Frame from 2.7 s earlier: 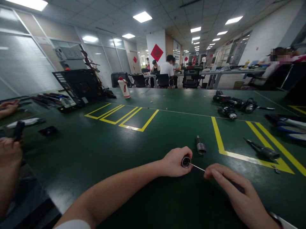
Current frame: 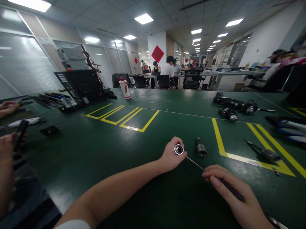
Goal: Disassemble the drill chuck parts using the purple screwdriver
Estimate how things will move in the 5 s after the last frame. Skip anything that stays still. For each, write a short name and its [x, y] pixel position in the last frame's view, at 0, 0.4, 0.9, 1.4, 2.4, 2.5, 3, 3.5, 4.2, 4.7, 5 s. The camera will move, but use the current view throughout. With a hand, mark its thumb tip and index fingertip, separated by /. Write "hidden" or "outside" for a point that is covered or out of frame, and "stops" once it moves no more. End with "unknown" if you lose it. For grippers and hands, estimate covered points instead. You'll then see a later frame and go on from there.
purple screwdriver: [218, 177] [223, 174] [248, 162] [240, 146] [210, 149] [208, 146] [201, 153] [201, 149] [202, 150] [202, 153] [201, 150]
metal drill chuck with shaft: [179, 149] [205, 178] [223, 149] [231, 146] [234, 146] stops
metal drill chuck with shaft: [201, 148] [201, 148] [201, 148] [193, 144] [180, 139] [179, 138] [180, 141] stops
left hand: [187, 154]/[183, 148] [204, 190]/[212, 162] [201, 167]/[197, 136] [203, 158]/[215, 151] [184, 146]/[183, 132] [183, 146]/[182, 132] [184, 148]/[183, 136] stops
right hand: [211, 179]/[204, 176] [210, 183]/[211, 173] [228, 159]/[232, 152] [231, 150]/[233, 145] [209, 138]/[209, 151] [208, 137]/[207, 147] [192, 150]/[193, 152] [197, 144]/[195, 148] [197, 145]/[195, 149] [193, 149]/[192, 152] [197, 145]/[195, 149]

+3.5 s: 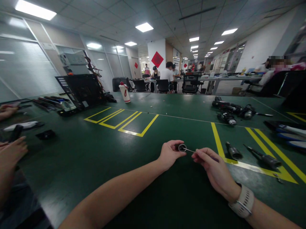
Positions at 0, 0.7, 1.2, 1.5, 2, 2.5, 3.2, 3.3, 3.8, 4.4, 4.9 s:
purple screwdriver: [201, 155] [202, 156] [202, 159] [201, 156] [202, 158] [202, 158] [204, 160] [204, 160] [204, 159] [202, 159] [202, 164]
left hand: [186, 155]/[184, 143] [185, 154]/[182, 142] [187, 155]/[183, 143] [186, 154]/[182, 143] [186, 154]/[182, 143] [186, 153]/[182, 143] [186, 156]/[185, 145] [186, 156]/[184, 144] [187, 157]/[188, 143] [186, 155]/[186, 146] [187, 157]/[188, 149]
right hand: [197, 150]/[195, 154] [197, 151]/[195, 155] [193, 155]/[192, 158] [197, 151]/[195, 155] [194, 154]/[193, 156] [196, 153]/[193, 156] [196, 154]/[195, 159] [196, 155]/[195, 160] [196, 154]/[195, 158] [196, 155]/[193, 159] [193, 159]/[194, 165]

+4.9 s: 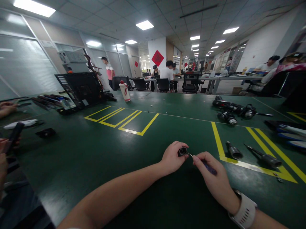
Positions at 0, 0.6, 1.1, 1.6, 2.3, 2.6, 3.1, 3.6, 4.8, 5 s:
purple screwdriver: [203, 163] [205, 162] [204, 161] [203, 161] [208, 158] [206, 158] [233, 134] [229, 146] [194, 166] [194, 165]
metal drill chuck with shaft: [234, 151] [234, 151] [234, 151] [234, 151] [234, 151] [234, 151] [234, 151] hidden [188, 164] [187, 164]
metal drill chuck with shaft: [183, 151] [183, 152] [183, 151] [181, 150] [180, 148] [185, 151] [220, 150] [221, 152] [220, 157] [220, 157]
left hand: [187, 156]/[189, 148] [186, 157]/[189, 150] [186, 157]/[188, 151] [186, 155]/[186, 148] [183, 149]/[185, 145] [190, 155]/[194, 150] [227, 163]/[228, 157] [233, 166]/[228, 158] [187, 182]/[193, 162] [186, 180]/[192, 167]
right hand: [194, 158]/[194, 164] [196, 157]/[196, 164] [196, 154]/[196, 162] [196, 155]/[194, 161] [201, 152]/[199, 153] [199, 154]/[196, 154] [225, 134]/[224, 135] [225, 146]/[228, 148] [185, 169]/[186, 166] [186, 170]/[186, 165]

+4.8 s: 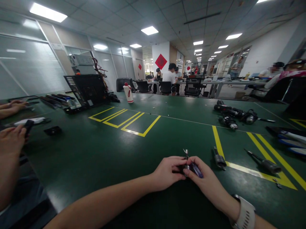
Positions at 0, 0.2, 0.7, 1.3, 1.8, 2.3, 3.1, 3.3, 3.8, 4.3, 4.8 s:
purple screwdriver: [194, 167] [193, 166] [201, 159] [211, 151] [199, 164] [200, 168] [192, 175] [192, 176] [189, 180] [206, 168] [203, 170]
metal drill chuck with shaft: [187, 164] [187, 165] [187, 166] [177, 156] [174, 152] [174, 153] [173, 156] stops
left hand: [186, 182]/[193, 164] [185, 180]/[192, 168] [183, 177]/[191, 169] [179, 161]/[178, 155] [173, 152]/[173, 145] [175, 153]/[175, 147] [177, 158]/[174, 152] [176, 158]/[174, 153] [176, 158]/[174, 153] [175, 157]/[174, 152] [173, 157]/[174, 150]
right hand: [185, 170]/[185, 167] [186, 170]/[186, 166] [191, 162]/[191, 154] [202, 152]/[202, 144] [194, 155]/[191, 167] [189, 161]/[193, 176] [186, 175]/[180, 172] [185, 176]/[179, 172] [183, 178]/[178, 176] [203, 156]/[206, 173] [195, 159]/[199, 175]

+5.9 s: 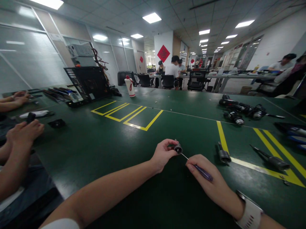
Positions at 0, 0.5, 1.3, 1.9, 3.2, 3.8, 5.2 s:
purple screwdriver: [197, 167] [195, 173] [208, 167] [208, 168] [203, 164] [197, 167] [195, 171]
right hand: [190, 166]/[187, 170] [188, 171]/[184, 173] [199, 156]/[203, 172] [197, 160]/[201, 177] [195, 161]/[191, 167] [189, 167]/[184, 166] [188, 171]/[183, 169]

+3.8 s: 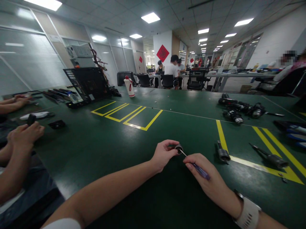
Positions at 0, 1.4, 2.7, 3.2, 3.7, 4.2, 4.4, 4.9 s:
purple screwdriver: [196, 166] [194, 169] [200, 156] [214, 152] [235, 154] [209, 163] [207, 160] [211, 161]
metal drill chuck with shaft: [178, 149] [177, 150] [159, 121] [178, 127] [190, 156] [184, 152] stops
left hand: [179, 152]/[179, 144] [178, 151]/[179, 146] [161, 124]/[162, 119] [180, 132]/[180, 124] [200, 167]/[197, 155] [191, 156]/[189, 154] [189, 155]/[188, 154] [187, 155]/[189, 155]
right hand: [188, 165]/[183, 165] [187, 170]/[182, 168] [193, 155]/[190, 155] [206, 149]/[202, 148] [227, 141]/[225, 158] [196, 158]/[197, 166] [196, 157]/[195, 163] [198, 157]/[199, 164]

